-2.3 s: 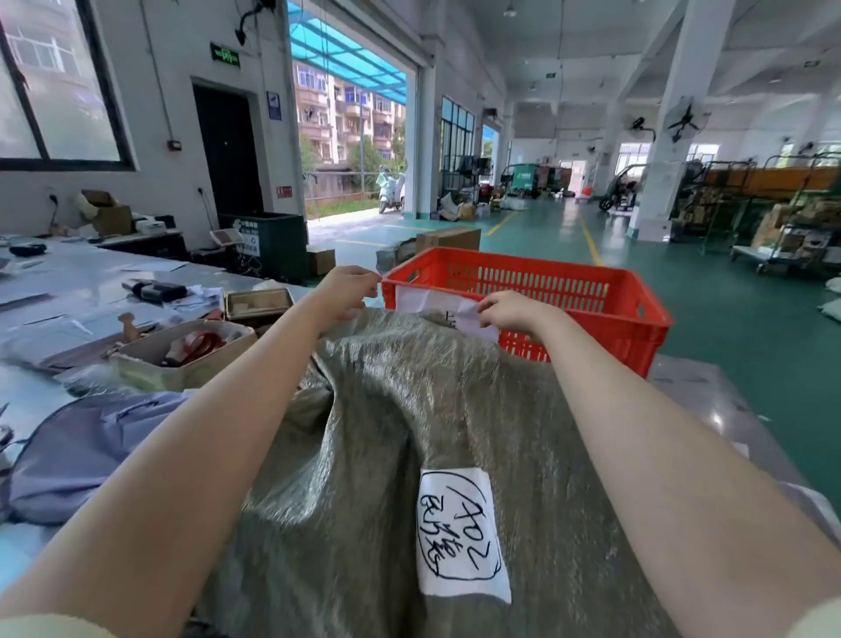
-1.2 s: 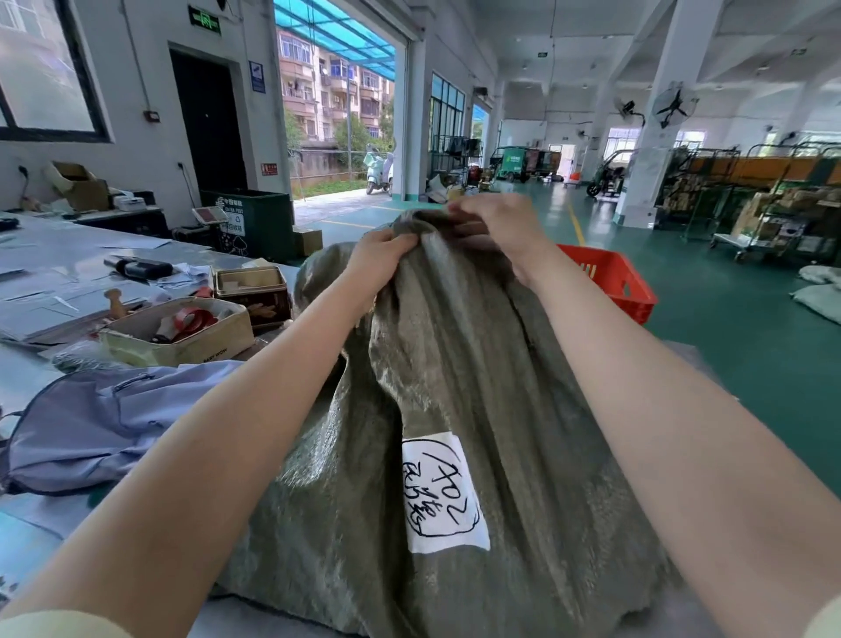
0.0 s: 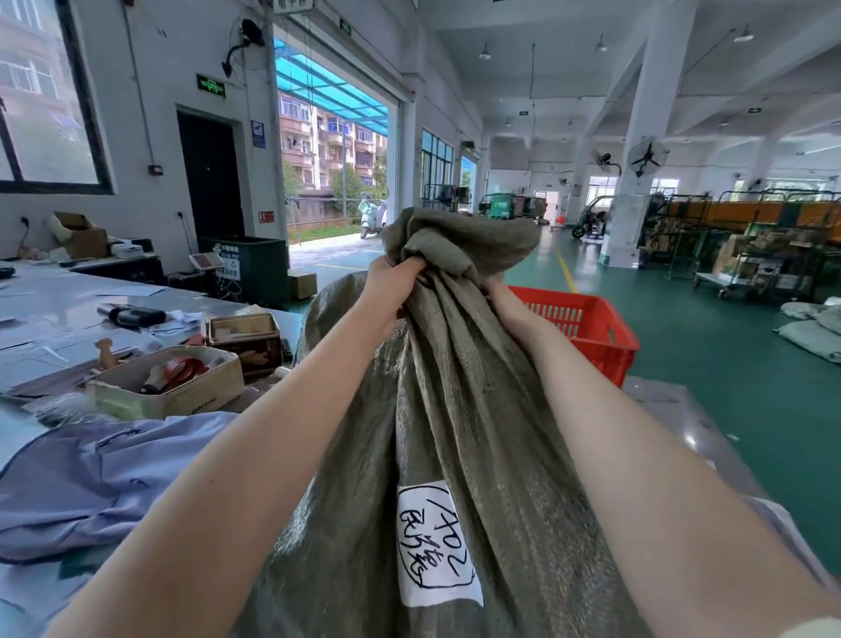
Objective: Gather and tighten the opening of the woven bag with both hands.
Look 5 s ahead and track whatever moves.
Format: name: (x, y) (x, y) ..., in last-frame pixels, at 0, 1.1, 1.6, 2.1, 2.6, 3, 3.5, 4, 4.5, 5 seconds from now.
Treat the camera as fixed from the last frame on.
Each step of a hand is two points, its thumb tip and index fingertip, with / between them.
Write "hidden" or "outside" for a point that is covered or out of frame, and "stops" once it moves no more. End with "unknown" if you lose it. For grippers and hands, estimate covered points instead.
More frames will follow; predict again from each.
gray-green woven bag: (434, 434) (449, 411) (433, 409) (440, 407) (428, 421) (435, 411) (448, 396) (443, 382) (469, 360) (453, 386)
left hand: (429, 257)/(429, 257) (464, 245)/(459, 247) (428, 265)/(399, 269) (461, 213)/(465, 226) (405, 264)/(381, 296) (406, 235)/(412, 240) (468, 227)/(469, 217) (460, 227)/(467, 265) (483, 196)/(501, 221) (469, 257)/(466, 283)
right hand: (466, 274)/(448, 287) (424, 277)/(419, 279) (454, 265)/(439, 274) (427, 253)/(417, 262) (448, 276)/(437, 280) (450, 279)/(439, 285) (454, 259)/(445, 254) (472, 264)/(453, 263) (466, 257)/(465, 252) (489, 243)/(463, 243)

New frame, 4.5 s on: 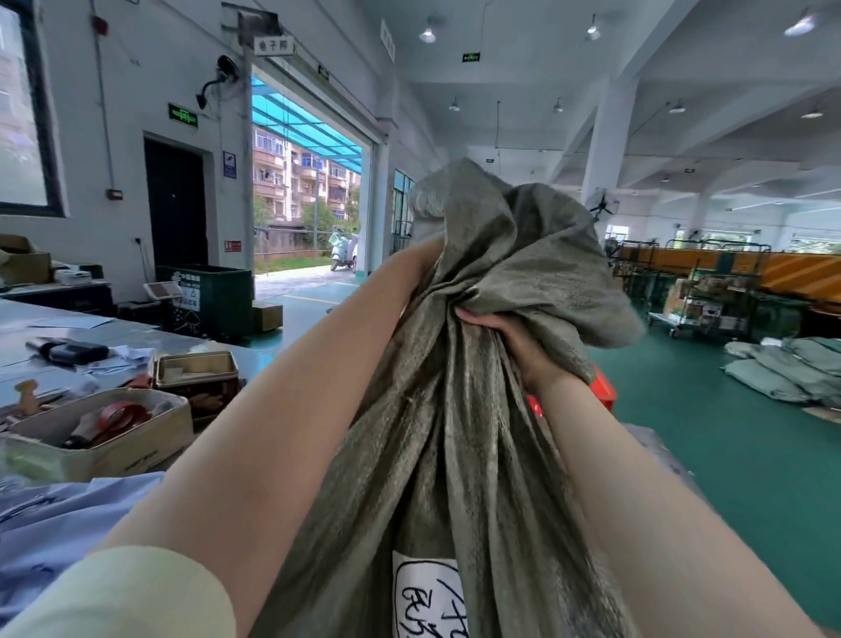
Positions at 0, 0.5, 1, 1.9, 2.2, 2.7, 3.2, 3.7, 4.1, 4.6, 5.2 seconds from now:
gray-green woven bag: (453, 428) (437, 456) (465, 472) (435, 520) (430, 536) (425, 532) (425, 541) (432, 525) (490, 537) (494, 550) (438, 560)
left hand: (466, 247)/(486, 274) (455, 316)/(449, 337) (505, 330)/(494, 323) (472, 368)/(464, 395) (435, 424)/(440, 415) (439, 425)/(425, 424) (466, 485)/(408, 378) (469, 466)/(473, 426) (586, 511)/(582, 520) outside/(689, 580) outside
right hand: (449, 310)/(447, 304) (472, 295)/(445, 295) (461, 297)/(440, 306) (437, 396)/(443, 371) (432, 390)/(434, 369) (422, 385)/(444, 376) (434, 377)/(410, 395) (505, 404)/(489, 415) (573, 436)/(557, 440) (687, 568)/(680, 567) outside

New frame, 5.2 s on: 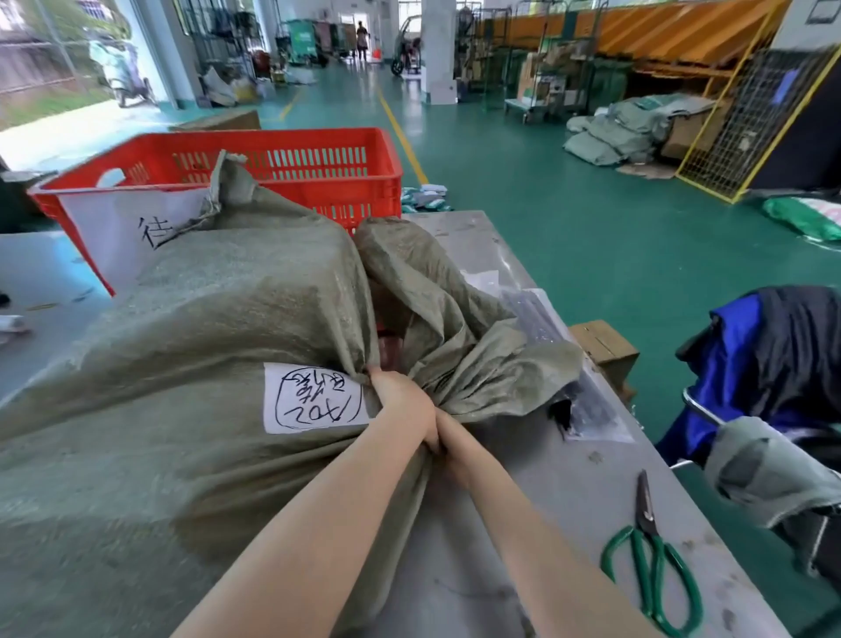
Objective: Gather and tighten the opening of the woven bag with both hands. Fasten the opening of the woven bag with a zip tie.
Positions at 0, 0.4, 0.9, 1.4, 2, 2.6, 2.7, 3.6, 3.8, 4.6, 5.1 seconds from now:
gray-green woven bag: (250, 381) (211, 396) (220, 384) (235, 386) (321, 398) (321, 398) (321, 398) (321, 398) (321, 398) (321, 398) (206, 406)
black zip tie: hidden hidden hidden hidden hidden hidden (568, 428) (480, 562) (457, 567) (439, 552) (422, 513)
left hand: (432, 438)/(401, 388) (367, 407)/(361, 399) (374, 408)/(369, 394) (479, 409)/(468, 368) (538, 423)/(545, 419) (556, 426)/(565, 429) (558, 439)/(568, 439) (513, 492)/(513, 502) (496, 516)/(494, 519) (424, 381)/(433, 386) (380, 393)/(370, 368)
right hand: (406, 392)/(401, 403) (523, 400)/(474, 388) (482, 343)/(469, 352) (511, 383)/(509, 401) (569, 423)/(559, 420) (565, 429)/(570, 445) (548, 453)/(570, 462) (475, 542)/(479, 551) (489, 508)/(488, 515) (401, 462)/(400, 484) (398, 443)/(396, 443)

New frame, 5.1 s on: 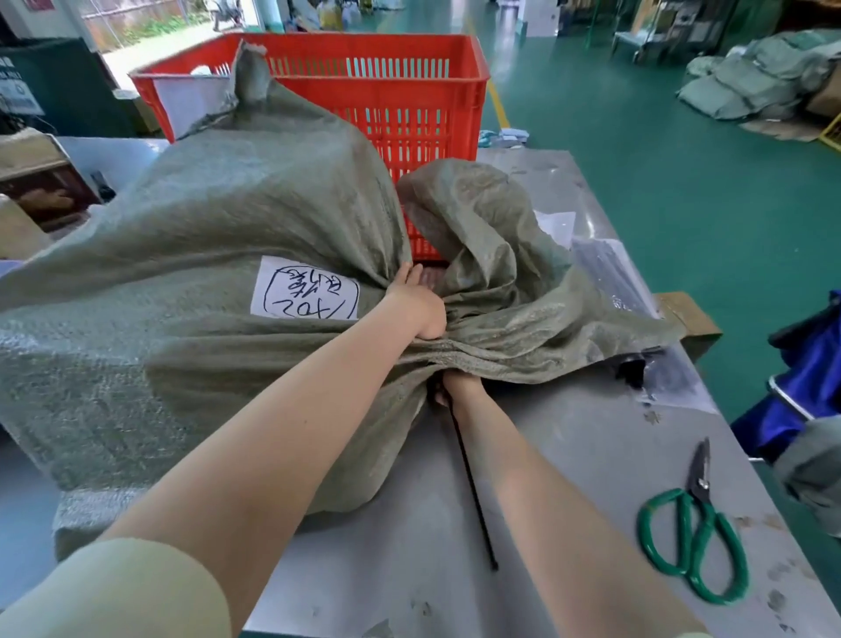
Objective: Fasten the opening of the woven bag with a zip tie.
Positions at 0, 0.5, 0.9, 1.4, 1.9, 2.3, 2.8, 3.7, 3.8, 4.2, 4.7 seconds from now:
black zip tie: (457, 434) (447, 408) (446, 396) (442, 415) (433, 343) (440, 337) (437, 342) (445, 364) stops
left hand: (432, 311)/(425, 289) (425, 294)/(415, 287) (415, 290)/(414, 291) (429, 276)/(416, 278) (436, 281)/(425, 284) (431, 291)/(415, 299) (437, 275)/(456, 285) (464, 302)/(454, 311) (459, 295)/(450, 302) (460, 299)/(450, 311) (465, 301)/(459, 316)
right hand: (443, 367)/(441, 364) (441, 353)/(439, 348) (452, 361)/(448, 352) (437, 407)/(436, 401) (453, 373)/(426, 352) (434, 305)/(435, 320) (454, 298)/(441, 303) (455, 324)/(452, 331) (453, 329)/(450, 335) stops

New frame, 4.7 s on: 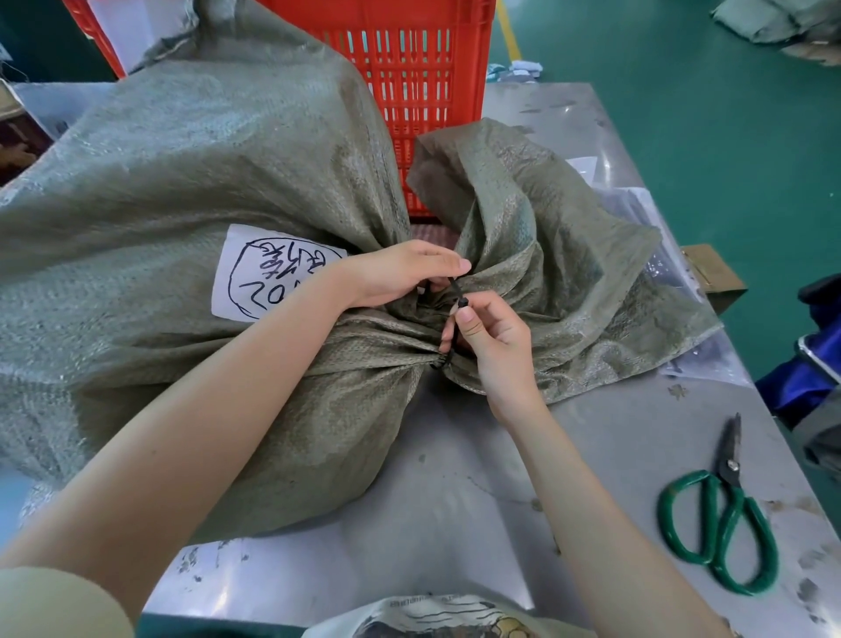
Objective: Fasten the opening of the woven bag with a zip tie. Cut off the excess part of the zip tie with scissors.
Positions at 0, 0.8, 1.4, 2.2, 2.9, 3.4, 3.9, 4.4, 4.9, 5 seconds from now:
black zip tie: (449, 349) (449, 344) (448, 349) (432, 354) (431, 380) (435, 380) (428, 351) stops
green-handled scissors: (723, 500) (723, 500) (723, 500) (723, 500) (723, 500) (723, 500) (723, 500) (717, 491) (696, 428) (662, 407)
left hand: (471, 267)/(464, 286) (489, 285)/(479, 304) (458, 322)/(477, 316) (428, 322)/(436, 317) (423, 326)/(436, 321) (419, 321)/(433, 322) (623, 344)/(648, 370) (643, 461)/(641, 484) (595, 396)/(612, 404) (569, 367)/(589, 376)
right hand: (455, 308)/(453, 313) (453, 299)/(459, 318) (461, 318)/(463, 349) (427, 330)/(413, 377) (429, 383)/(431, 419) (435, 394)/(437, 435) (578, 408)/(572, 429) (694, 515)/(763, 512) (687, 458)/(690, 441) (656, 423)/(657, 420)

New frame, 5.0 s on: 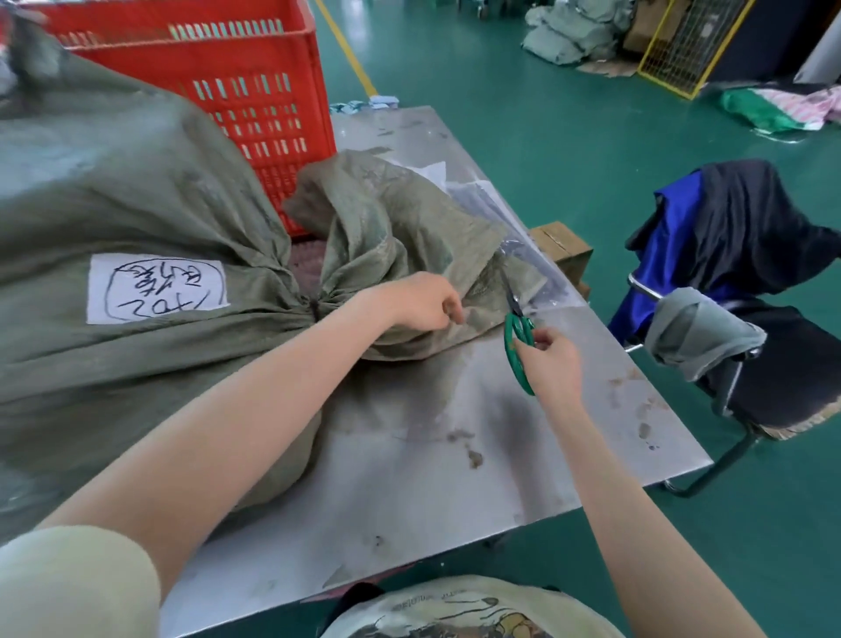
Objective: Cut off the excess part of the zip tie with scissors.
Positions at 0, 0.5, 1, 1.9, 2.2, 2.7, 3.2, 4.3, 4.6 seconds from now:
black zip tie: (314, 310) (292, 323) (301, 302) (308, 296) (309, 296) (312, 299) (313, 300) (314, 311) (314, 311)
green-handled scissors: (518, 329) (417, 311) (408, 304) (382, 294) (383, 286) (378, 282) (378, 283) (545, 341) (591, 381)
black zip tie tail piece: hidden hidden hidden hidden hidden hidden hidden (508, 283) (537, 400)
left hand: (441, 315)/(461, 320) (316, 313)/(317, 294) (298, 283)/(301, 276) (310, 262)/(310, 262) (314, 266)/(313, 261) (314, 265)/(313, 262) (314, 264)/(315, 260) (505, 283)/(498, 289) (550, 335)/(550, 350)
right hand: (514, 341)/(515, 339) (417, 321)/(434, 314) (407, 316)/(424, 296) (373, 310)/(393, 276) (368, 307)/(394, 279) (364, 304)/(389, 277) (364, 305)/(405, 281) (541, 345)/(566, 353) (591, 382)/(613, 401)

